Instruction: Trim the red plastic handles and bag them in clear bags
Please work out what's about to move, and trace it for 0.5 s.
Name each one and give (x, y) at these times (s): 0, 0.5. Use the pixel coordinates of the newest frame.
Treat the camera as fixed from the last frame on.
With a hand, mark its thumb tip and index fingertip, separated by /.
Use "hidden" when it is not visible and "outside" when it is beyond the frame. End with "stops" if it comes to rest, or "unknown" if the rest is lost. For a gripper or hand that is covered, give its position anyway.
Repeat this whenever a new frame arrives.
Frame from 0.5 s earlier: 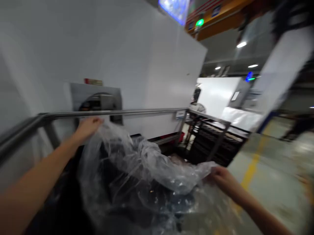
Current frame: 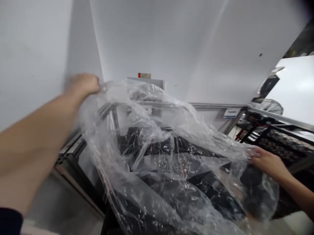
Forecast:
large clear plastic bag: (169, 160) (168, 173)
left hand: (98, 81)/(92, 79) (132, 120)/(130, 115)
right hand: (252, 148)/(252, 150) (212, 150)/(212, 139)

